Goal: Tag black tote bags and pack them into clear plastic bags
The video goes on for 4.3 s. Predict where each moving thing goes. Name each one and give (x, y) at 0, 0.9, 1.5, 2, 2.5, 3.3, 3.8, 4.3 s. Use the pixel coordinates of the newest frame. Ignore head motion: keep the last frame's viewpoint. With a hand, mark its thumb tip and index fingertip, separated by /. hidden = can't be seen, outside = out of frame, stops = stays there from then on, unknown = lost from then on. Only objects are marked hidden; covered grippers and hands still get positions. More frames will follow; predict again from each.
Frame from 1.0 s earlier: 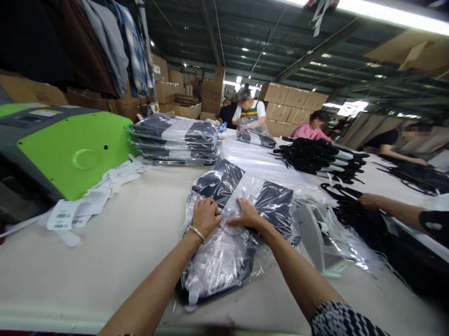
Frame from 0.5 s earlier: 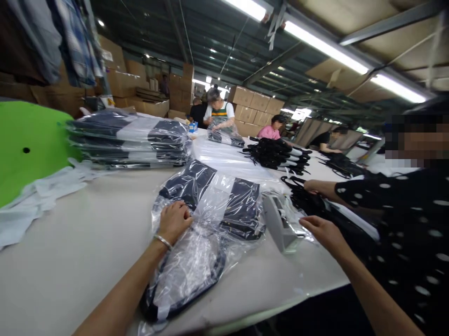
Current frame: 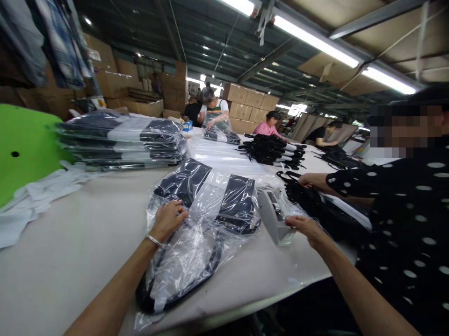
left hand: (187, 211)/(187, 215) (186, 213)/(184, 213) (184, 212)/(185, 211) (186, 213)/(185, 212) (180, 213)/(181, 214) (155, 231)/(159, 226) (194, 215)/(191, 201) (238, 247)/(242, 226)
right hand: (287, 219)/(288, 223) (267, 241)/(272, 246) (192, 222)/(192, 217) (186, 193)/(188, 184) (181, 198)/(185, 189) (199, 181)/(196, 188) (256, 236)/(252, 232) (246, 216)/(246, 217)

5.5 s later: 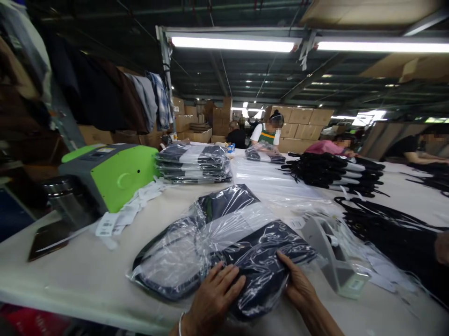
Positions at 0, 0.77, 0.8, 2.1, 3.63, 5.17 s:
black tote bag in clear plastic bag: (230, 241) (232, 245) (231, 245) (224, 240) hidden (262, 206)
left hand: (233, 291)/(246, 278) (231, 293)/(242, 281) (231, 293)/(242, 281) (282, 281)/(286, 274) unknown
right hand: (275, 249)/(273, 248) (280, 258)/(276, 254) (279, 257)/(277, 254) (286, 282)/(288, 270) unknown

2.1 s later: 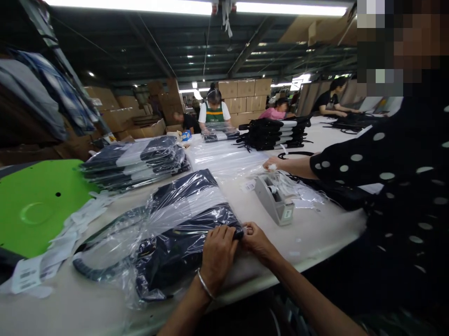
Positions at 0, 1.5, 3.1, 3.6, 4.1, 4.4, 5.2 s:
black tote bag in clear plastic bag: (179, 229) hidden (198, 185) (179, 204) (169, 214) (163, 220) (163, 228)

